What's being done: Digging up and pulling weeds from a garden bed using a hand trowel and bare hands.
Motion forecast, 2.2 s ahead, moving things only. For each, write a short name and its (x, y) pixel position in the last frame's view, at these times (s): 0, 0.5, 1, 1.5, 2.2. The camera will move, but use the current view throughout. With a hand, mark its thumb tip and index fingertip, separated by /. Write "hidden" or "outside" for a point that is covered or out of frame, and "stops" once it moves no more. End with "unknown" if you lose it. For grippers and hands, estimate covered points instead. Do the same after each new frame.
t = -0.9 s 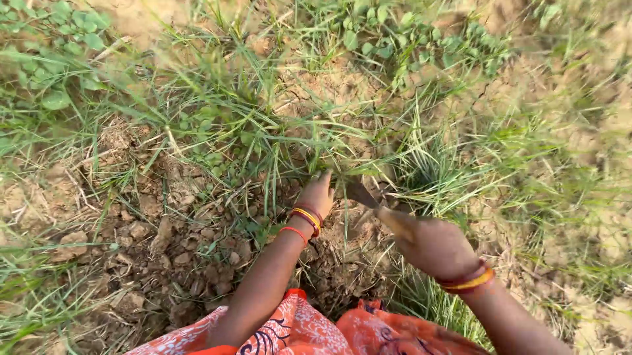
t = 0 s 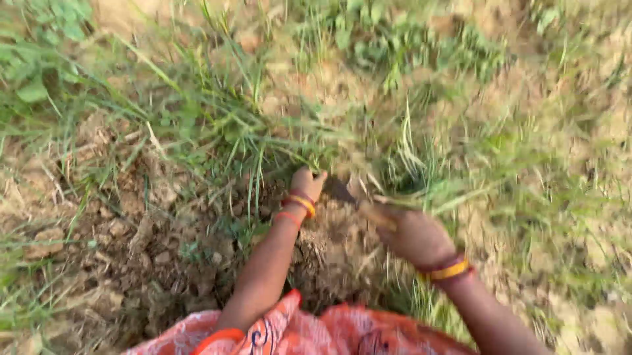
wooden-handled metal hand trowel: (360, 206) (398, 226) (365, 213) (357, 204) (391, 210)
long-bladed grass weed tuft: (311, 155) (306, 151) (306, 151) (309, 159) (254, 151)
left hand: (327, 173)/(316, 176) (317, 167)/(307, 166) (318, 165)/(308, 163) (319, 171)/(310, 176) (283, 155)/(287, 164)
right hand: (380, 232)/(375, 210) (417, 256)/(402, 225) (384, 244)/(381, 219) (373, 227)/(365, 205) (416, 235)/(414, 209)

